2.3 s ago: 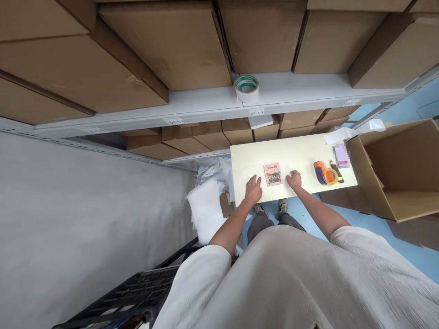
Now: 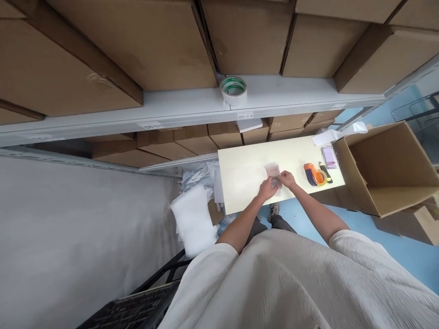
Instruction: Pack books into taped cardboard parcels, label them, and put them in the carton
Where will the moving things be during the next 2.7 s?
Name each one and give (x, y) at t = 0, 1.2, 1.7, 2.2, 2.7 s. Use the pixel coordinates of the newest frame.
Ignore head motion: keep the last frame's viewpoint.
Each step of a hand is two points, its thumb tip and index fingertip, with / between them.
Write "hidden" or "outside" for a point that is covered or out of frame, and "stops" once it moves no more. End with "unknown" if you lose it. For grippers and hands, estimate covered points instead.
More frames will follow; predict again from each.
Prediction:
left hand: (276, 187)/(275, 178) (263, 188)/(262, 179) (281, 187)/(279, 177) (259, 184)/(259, 179) (271, 186)/(270, 178)
right hand: (279, 177)/(281, 178) (276, 179)/(277, 176) (287, 174)/(287, 171) (272, 178)/(272, 175) (280, 176)/(280, 172)

